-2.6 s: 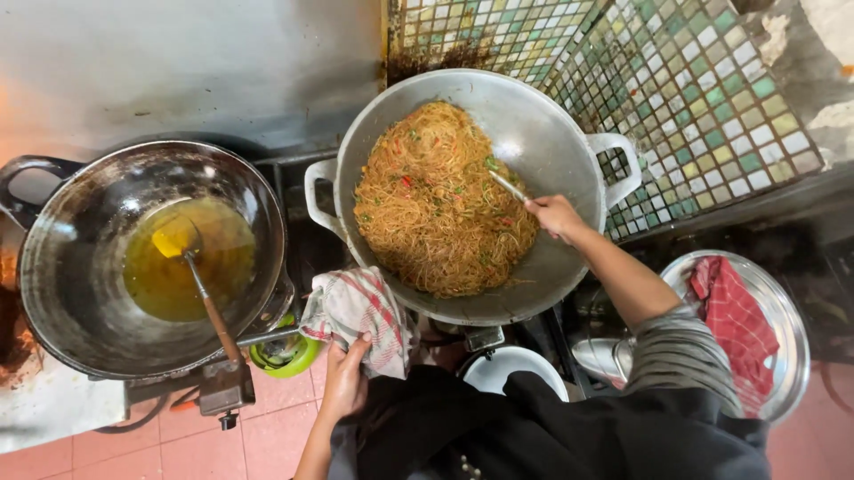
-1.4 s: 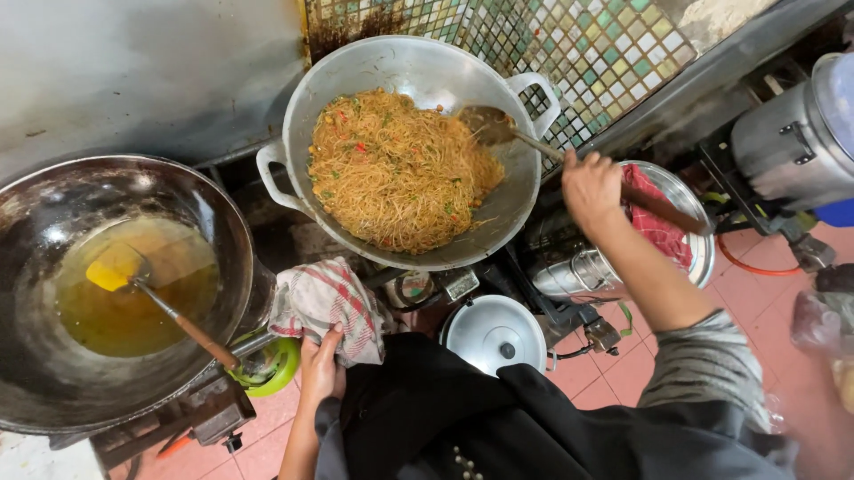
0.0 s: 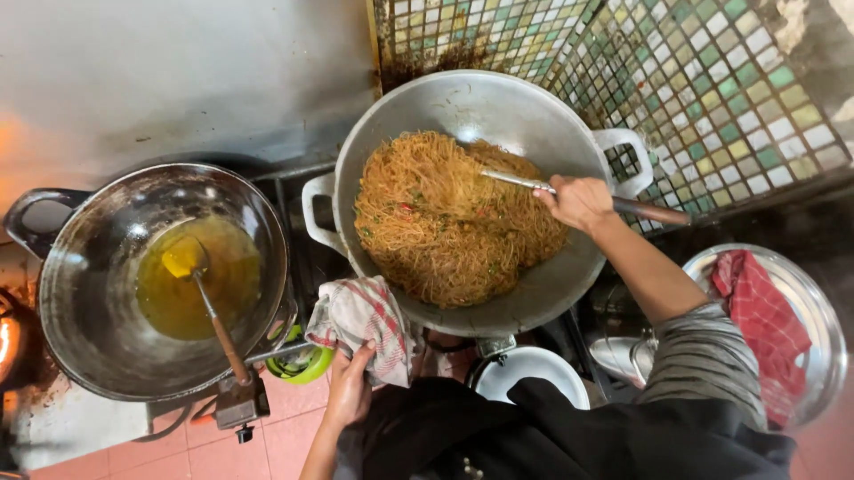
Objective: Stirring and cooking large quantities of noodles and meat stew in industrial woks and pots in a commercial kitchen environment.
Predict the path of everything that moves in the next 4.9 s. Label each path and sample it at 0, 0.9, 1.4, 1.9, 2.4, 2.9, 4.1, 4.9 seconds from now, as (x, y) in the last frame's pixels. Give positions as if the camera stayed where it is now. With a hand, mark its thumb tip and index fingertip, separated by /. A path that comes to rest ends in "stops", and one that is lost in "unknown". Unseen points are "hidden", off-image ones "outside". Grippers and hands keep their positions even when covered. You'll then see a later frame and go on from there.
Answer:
white cloth with red stripes: (360, 324) (368, 328) (361, 326) (362, 342) (324, 382) (293, 397) (375, 336) (315, 371)
long metal spatula with dark wooden handle: (560, 191) (637, 201) (574, 166) (576, 207) (576, 261) (597, 293) (528, 212) (574, 237)
left hand: (372, 343)/(372, 320) (375, 350)/(378, 328) (371, 345)/(371, 328) (370, 361)/(371, 341) (330, 408)/(336, 380) (297, 424)/(304, 399) (382, 360)/(385, 340) (321, 399)/(324, 372)
right hand: (536, 191)/(559, 194) (629, 203)/(654, 209) (535, 168)/(563, 181) (539, 199)/(560, 204) (551, 262)/(578, 264) (591, 303)/(613, 293) (518, 208)/(537, 229) (570, 245)/(585, 251)

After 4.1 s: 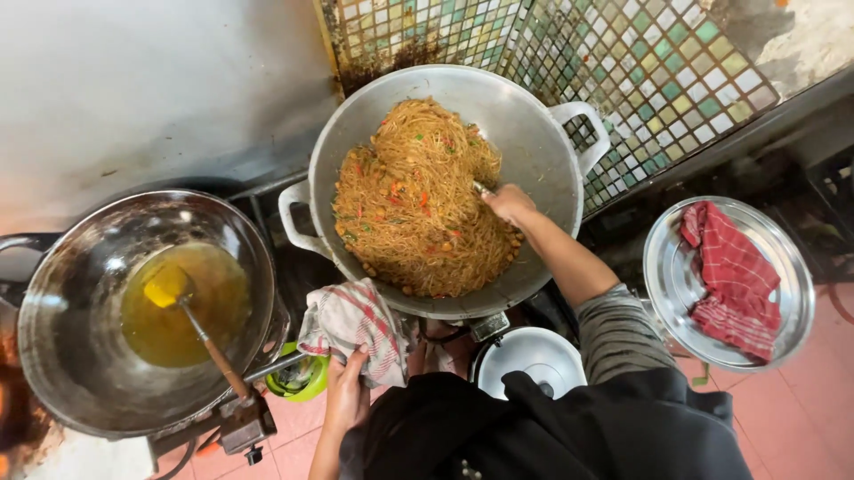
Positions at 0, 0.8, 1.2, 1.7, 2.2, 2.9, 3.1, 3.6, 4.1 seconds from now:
white cloth with red stripes: (354, 327) (299, 368) (269, 406) (279, 390) (311, 340) (306, 352) (296, 362) (283, 372) (307, 341)
long metal spatula with dark wooden handle: (491, 197) (533, 212) (522, 248) (559, 213) (550, 211) (524, 183) (522, 189) (577, 186) (516, 222)
left hand: (363, 348)/(365, 330) (308, 393)/(308, 368) (278, 433)/(279, 406) (284, 417)/(287, 393) (317, 364)/(317, 345) (318, 376)/(318, 354) (306, 388)/(311, 369) (287, 396)/(291, 374) (314, 365)/(311, 345)
right hand: (481, 195)/(501, 213) (529, 220)/(545, 224) (501, 250)/(525, 255) (556, 210)/(567, 205) (531, 209)/(551, 217) (504, 184)/(527, 196) (503, 191)/(526, 188) (567, 186)/(575, 180) (496, 219)/(520, 231)

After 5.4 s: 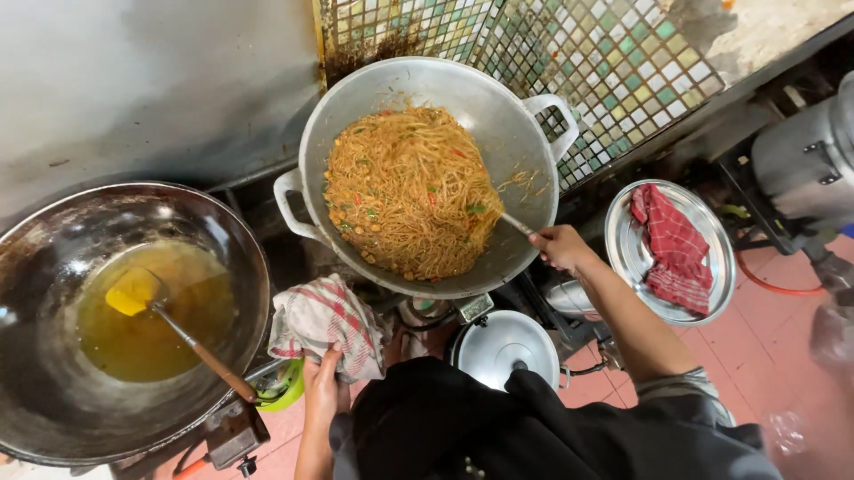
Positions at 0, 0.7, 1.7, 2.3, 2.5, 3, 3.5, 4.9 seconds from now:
white cloth with red stripes: (327, 323) (281, 411) (331, 390) (337, 372) (336, 365) (311, 355) (338, 332) (339, 330)
long metal spatula with dark wooden handle: (531, 235) (518, 265) (556, 220) (579, 179) (564, 174) (524, 221) (479, 231) (524, 211)
left hand: (336, 345)/(331, 324) (290, 439)/(289, 409) (341, 417)/(339, 391) (346, 399)/(343, 374) (342, 392)/(343, 369) (313, 385)/(317, 361) (346, 363)/(351, 333) (348, 359)/(344, 329)
right hand: (531, 237)/(531, 245) (508, 232)/(525, 233) (546, 186)/(544, 158) (576, 164)/(585, 153) (561, 160)/(567, 153) (527, 229)/(565, 225) (475, 230)/(491, 231) (525, 221)/(542, 223)

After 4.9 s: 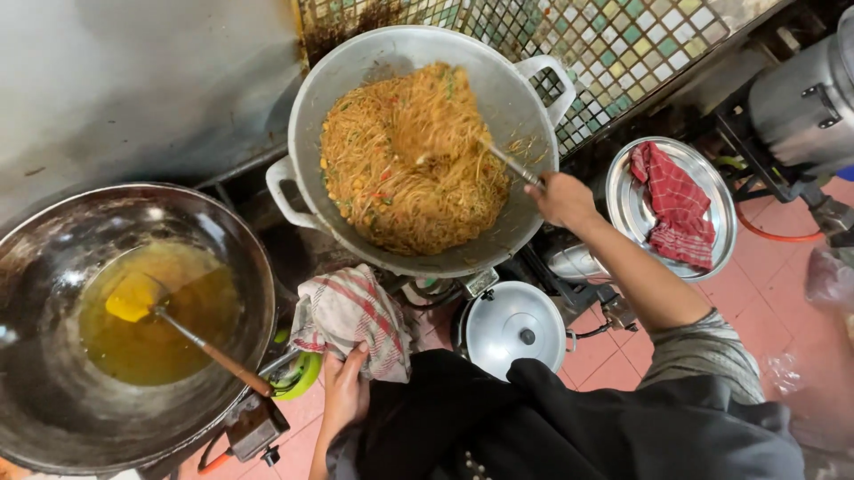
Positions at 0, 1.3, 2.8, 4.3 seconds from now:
white cloth with red stripes: (351, 319) (390, 298) outside outside
long metal spatula with dark wooden handle: (531, 179) (627, 150) (506, 199) hidden
left hand: (364, 346)/(356, 317) (398, 323)/(395, 302) outside outside
right hand: (525, 188)/(542, 189) (596, 163)/(600, 144) outside outside

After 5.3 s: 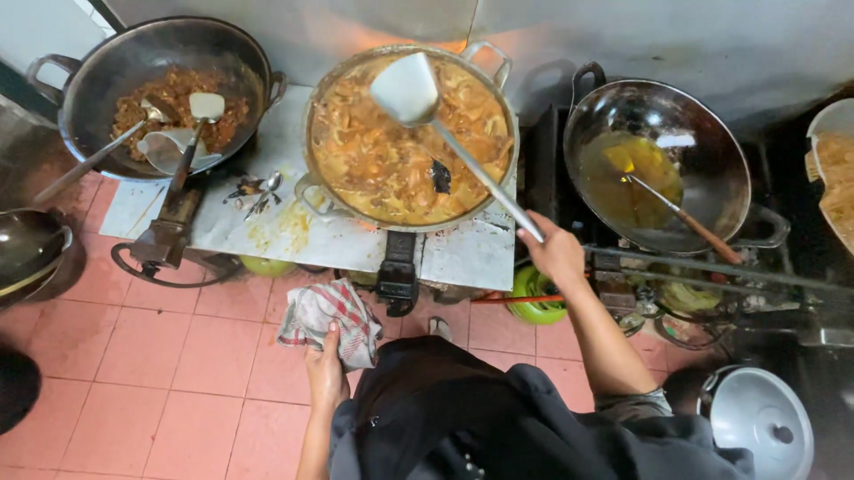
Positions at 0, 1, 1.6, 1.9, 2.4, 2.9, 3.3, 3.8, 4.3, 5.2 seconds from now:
white cloth with red stripes: (330, 319) (364, 302) (343, 307) (341, 307) (336, 297) (328, 296) (342, 288) (348, 287) (308, 279) (303, 282)
long all-steel spatula: (467, 160) (501, 180) (509, 153) (537, 118) (527, 70) (499, 56) (463, 79) (478, 92) (523, 134) (558, 119)
left hand: (332, 324)/(336, 314) (367, 304)/(369, 297) (347, 311)/(349, 302) (344, 310)/(348, 305) (337, 301)/(343, 295) (330, 300)/(334, 294) (344, 292)/(349, 287) (353, 288)/(358, 284) (309, 284)/(313, 275) (306, 288)/(313, 279)
right hand: (520, 233)/(531, 211) (549, 211)/(543, 190) (560, 189)/(557, 166) (576, 159)/(573, 133) (569, 85)/(555, 64) (520, 57)/(540, 51) (477, 85)/(509, 87) (521, 102)/(546, 98) (563, 150)/(581, 138) (578, 110)/(584, 107)

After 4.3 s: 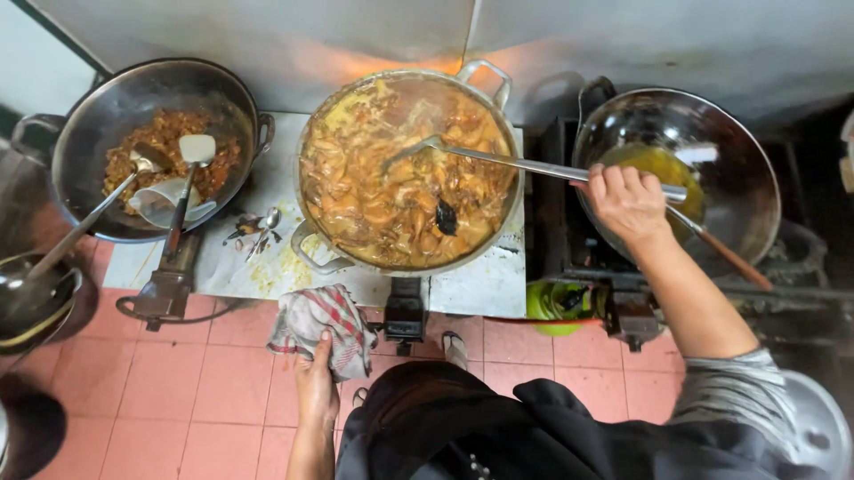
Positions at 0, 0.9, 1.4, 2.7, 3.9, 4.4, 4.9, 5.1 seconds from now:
white cloth with red stripes: (323, 328) (319, 331) (326, 326) (345, 336) (329, 362) (323, 349) (327, 355) (326, 361)
long all-steel spatula: (536, 167) (571, 142) (533, 166) (563, 188) (564, 208) (483, 220) (508, 213) (520, 211)
left hand: (325, 334)/(328, 322) (322, 338)/(328, 326) (329, 334)/(328, 319) (348, 342)/(350, 329) (329, 371)/(328, 356) (326, 357)/(327, 343) (329, 363)/(329, 348) (330, 369)/(330, 353)
right hand: (581, 181)/(600, 169) (595, 133)/(601, 129) (541, 174)/(572, 174) (594, 210)/(609, 204) (578, 219)/(617, 213) (483, 231)/(499, 232) (526, 238)/(535, 232) (545, 239)/(559, 233)

